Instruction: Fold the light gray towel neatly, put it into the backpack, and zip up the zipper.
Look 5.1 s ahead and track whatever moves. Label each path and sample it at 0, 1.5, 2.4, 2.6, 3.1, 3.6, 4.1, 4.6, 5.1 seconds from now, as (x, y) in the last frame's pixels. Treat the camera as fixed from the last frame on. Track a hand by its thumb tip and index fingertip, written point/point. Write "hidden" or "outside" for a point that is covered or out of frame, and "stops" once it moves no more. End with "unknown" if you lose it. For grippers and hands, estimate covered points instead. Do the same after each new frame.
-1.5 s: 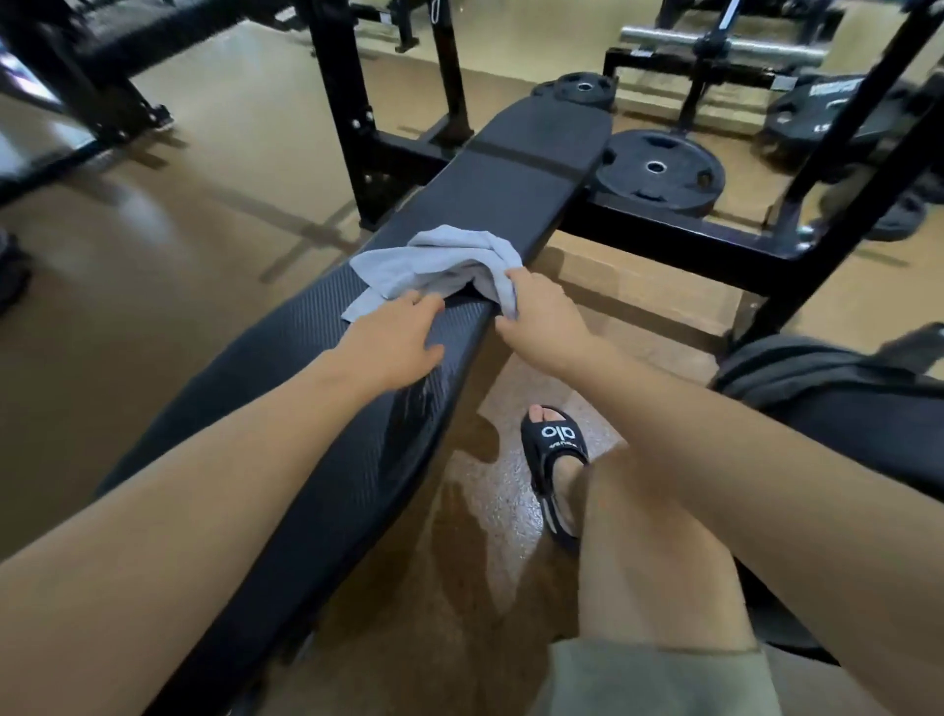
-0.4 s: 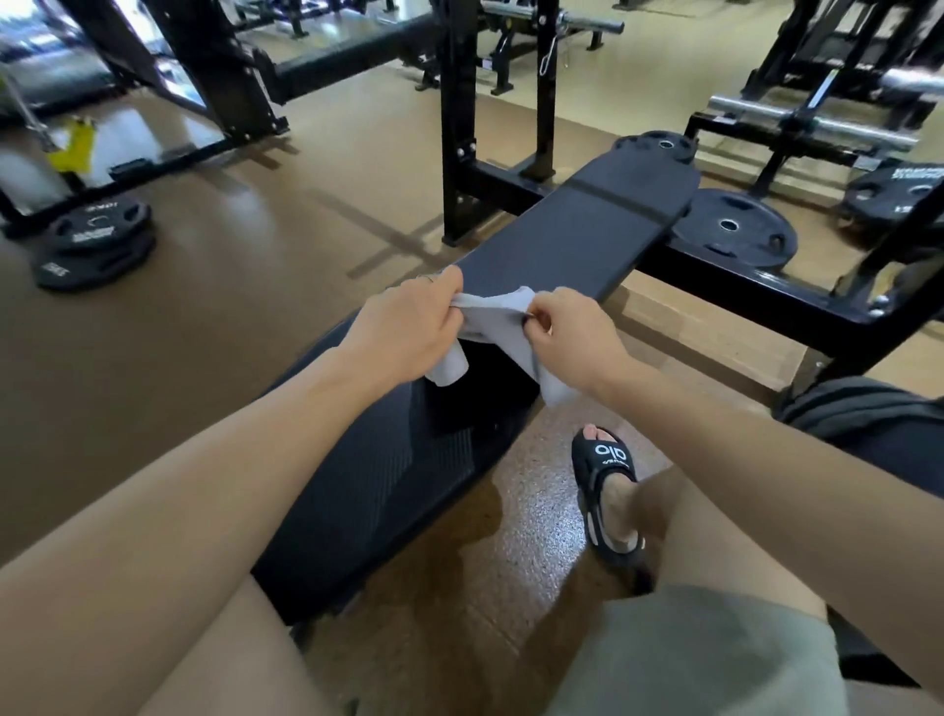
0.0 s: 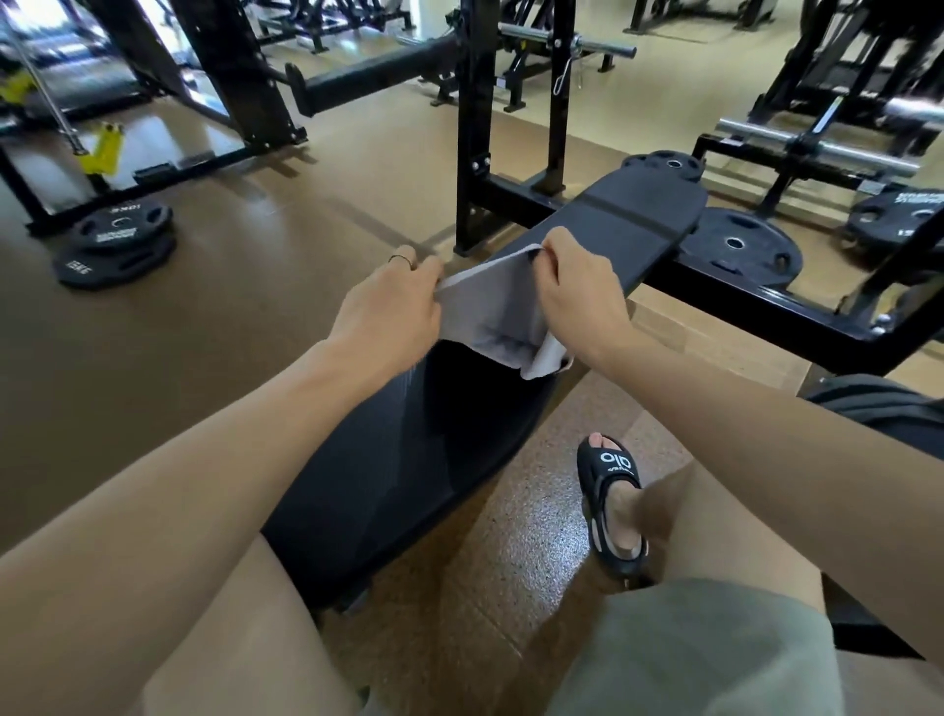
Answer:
light gray towel: (496, 314) (470, 343) (471, 312) (445, 340) (387, 383) (390, 392) (430, 375) (413, 375) (425, 393)
left hand: (422, 297)/(427, 281) (464, 267)/(446, 289) (390, 305)/(373, 316) (393, 276)/(372, 293) (397, 269)/(375, 285) (395, 277)/(365, 295) (383, 314)/(372, 331) (395, 256)/(369, 280) (422, 316)/(378, 313)
right hand: (547, 247)/(550, 269) (491, 187)/(489, 182) (592, 177)/(581, 174) (581, 238)/(573, 215) (410, 309)/(411, 302) (413, 293)/(416, 294) (460, 260)/(432, 267) (455, 306)/(415, 268) (444, 286)/(446, 290)

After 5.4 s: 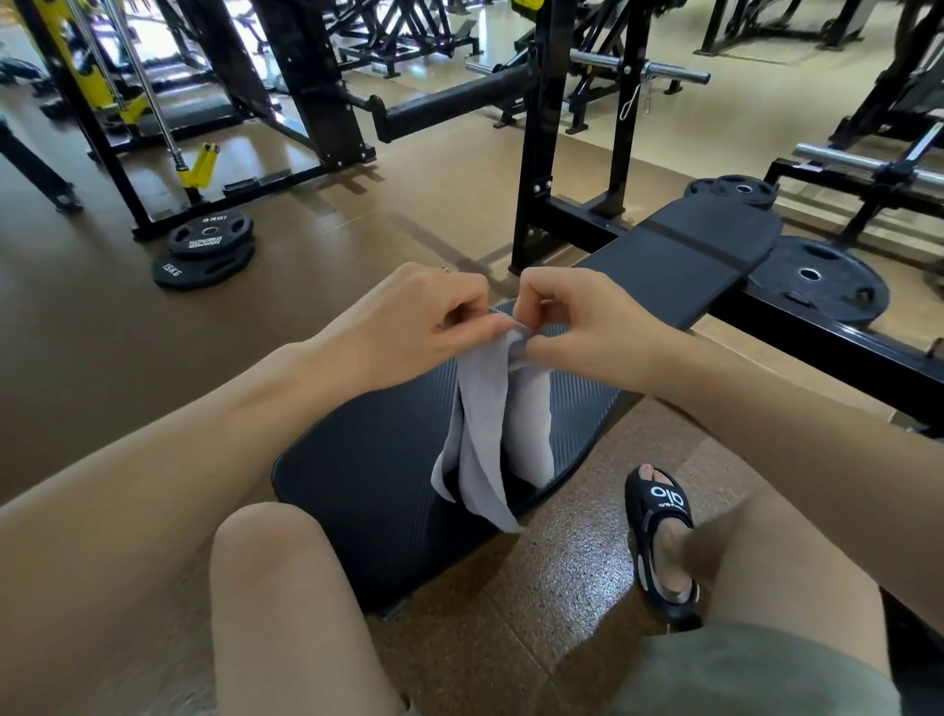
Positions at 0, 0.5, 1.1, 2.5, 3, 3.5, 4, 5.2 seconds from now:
light gray towel: (496, 418) (496, 420) (495, 402) (498, 387) (510, 383) (514, 362) (512, 347) (486, 338)
left hand: (503, 318)/(461, 331) (507, 301)/(459, 327) (499, 307)/(488, 306) (472, 339)/(476, 324) (489, 382)/(468, 388) (421, 405)/(391, 420) (415, 416)/(376, 431) (351, 306)/(328, 308)
right hand: (528, 344)/(536, 333) (503, 326)/(523, 333) (522, 301)/(520, 317) (543, 285)/(507, 284) (545, 257)/(518, 261) (626, 233)/(599, 232) (630, 213)/(605, 211) (652, 227)/(627, 223)

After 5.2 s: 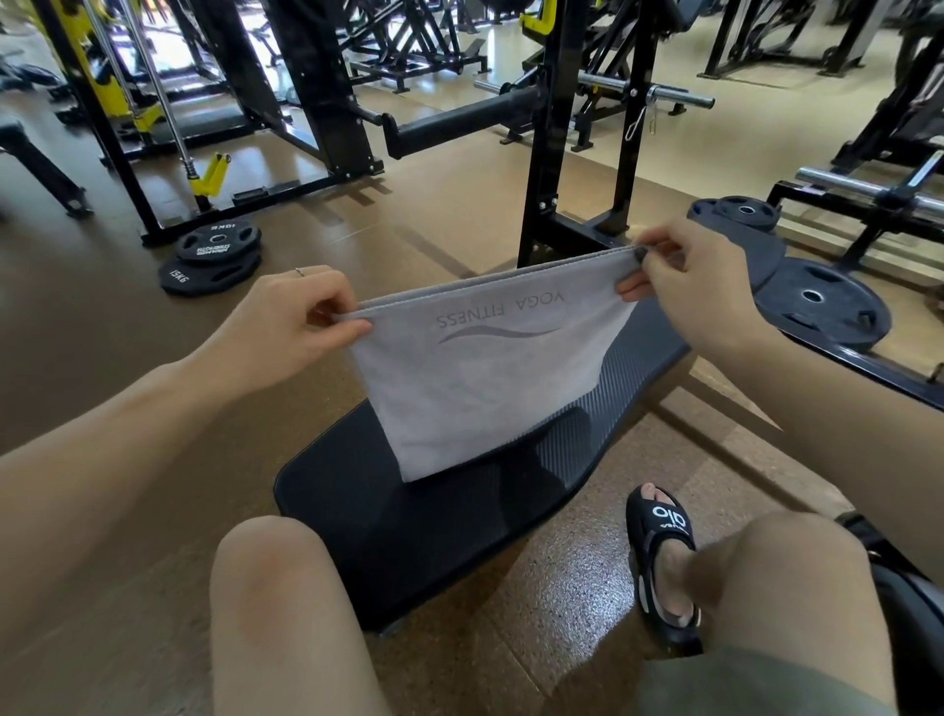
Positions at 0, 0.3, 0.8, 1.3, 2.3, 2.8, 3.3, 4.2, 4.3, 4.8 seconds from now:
light gray towel: (494, 359) (499, 354) (487, 335) (484, 348) (456, 438) (455, 446) (453, 454) (471, 433) (472, 430) (483, 432)
left hand: (361, 324)/(339, 326) (360, 325)/(340, 324) (344, 306)/(347, 298) (333, 295)/(354, 289) (350, 556)/(364, 549) (363, 574)/(375, 570) (376, 584)/(385, 571) (348, 461)/(367, 433) (345, 449)/(365, 429) (360, 374)/(375, 378)
right hand: (660, 254)/(635, 249) (659, 250)/(637, 246) (652, 254)/(637, 253) (631, 251)/(616, 249) (591, 487)/(581, 479) (602, 496)/(587, 484) (547, 532)/(519, 500) (424, 506)/(414, 497) (431, 500)/(419, 495) (497, 486)/(491, 482)

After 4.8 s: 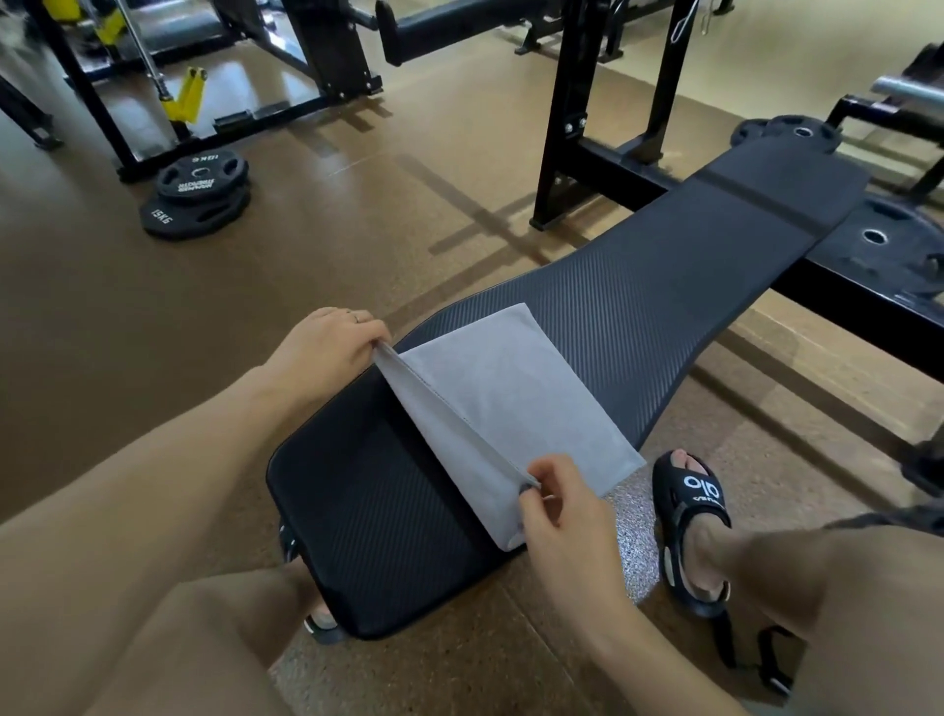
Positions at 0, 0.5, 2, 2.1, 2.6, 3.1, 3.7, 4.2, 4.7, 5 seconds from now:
light gray towel: (509, 418) (530, 406) (536, 398) (537, 403) (544, 421) (540, 417) (539, 400) (535, 393) stops
left hand: (360, 343)/(377, 347) (495, 291)/(492, 299) (576, 426)/(556, 393) (583, 535)/(556, 472) (529, 545)/(539, 508) (536, 565)/(540, 505) (513, 447)/(515, 446) (507, 423)/(498, 428) (497, 427)/(494, 429) (524, 458)/(497, 434)
right hand: (529, 488)/(522, 487) (629, 463)/(624, 463) (618, 433)/(647, 414) (625, 445)/(645, 424) (623, 496)/(640, 459) (594, 525)/(556, 476) (606, 428)/(600, 436) (598, 415)/(610, 426) (584, 430)/(588, 427) (600, 463)/(574, 431)

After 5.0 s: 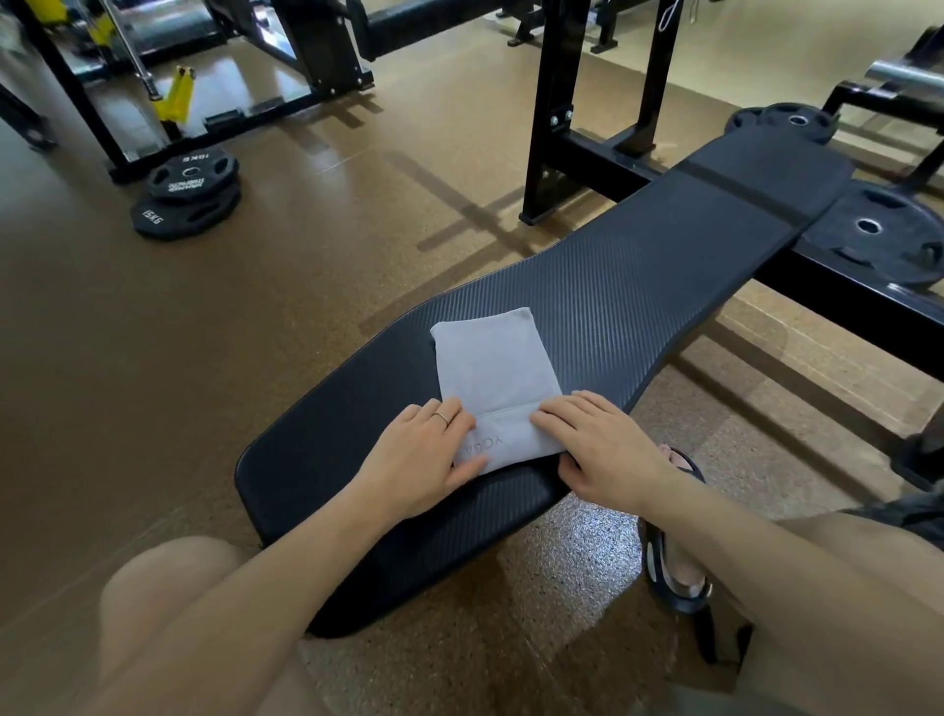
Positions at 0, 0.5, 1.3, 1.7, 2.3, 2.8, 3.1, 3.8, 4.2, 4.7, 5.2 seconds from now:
light gray towel: (499, 387) (494, 367) (488, 352) (480, 348) (479, 363) (479, 403) (493, 465) (505, 487) (620, 499) outside outside
left hand: (487, 456)/(463, 432) (463, 428)/(450, 423) (451, 384)/(442, 361) (481, 415)/(467, 377) (443, 361)/(440, 365) (443, 400)/(429, 411) (456, 462)/(457, 434) (482, 509)/(494, 443) (567, 501)/(578, 441) outside outside
right hand: (564, 461)/(540, 428) (556, 393)/(545, 380) (537, 356)/(543, 343) (541, 409)/(510, 368) (524, 351)/(520, 334) (512, 377)/(506, 367) (521, 433)/(515, 418) (525, 521)/(504, 450) (657, 476)/(651, 444) outside outside

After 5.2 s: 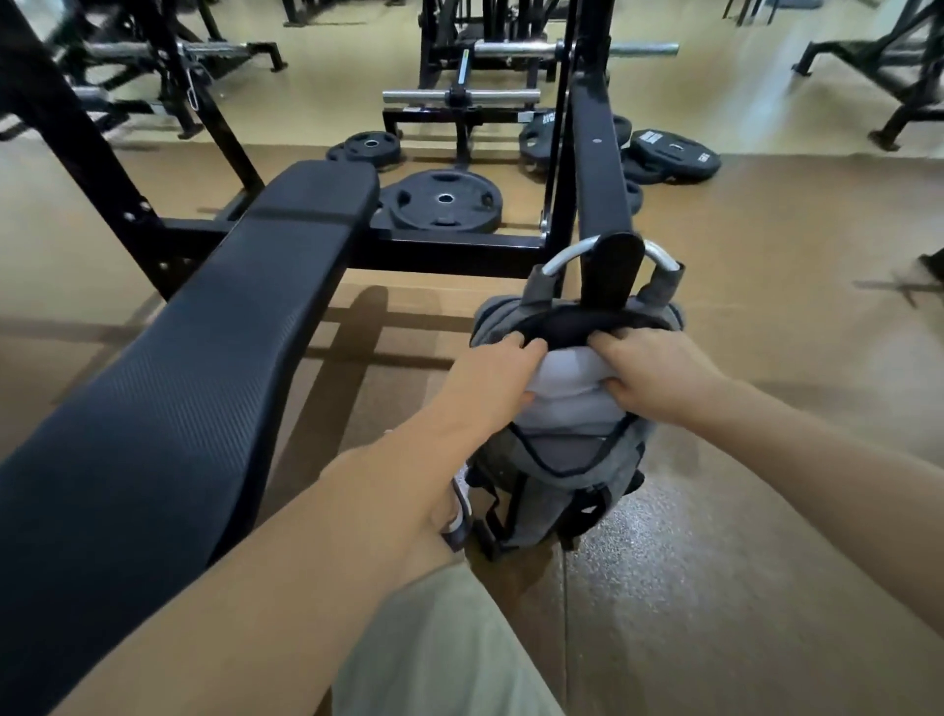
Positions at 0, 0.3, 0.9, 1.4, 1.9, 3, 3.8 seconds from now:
light gray towel: (568, 371) (569, 390) (606, 386) (591, 392) (591, 392) (591, 392) hidden
gray backpack: (568, 435) (568, 435) (568, 435) (557, 430) (560, 427) (566, 407) (560, 405)
left hand: (523, 385)/(531, 352) (520, 400)/(532, 369) (569, 401)/(569, 363) (636, 453)/(631, 435) (626, 413)/(629, 401) (634, 329)/(640, 321) (440, 346)/(434, 356)
right hand: (607, 374)/(598, 351) (598, 402)/(592, 378) (614, 393)/(619, 357) (670, 412)/(660, 403) (685, 397)/(681, 395) (655, 355)/(660, 353) (677, 349)/(678, 351)

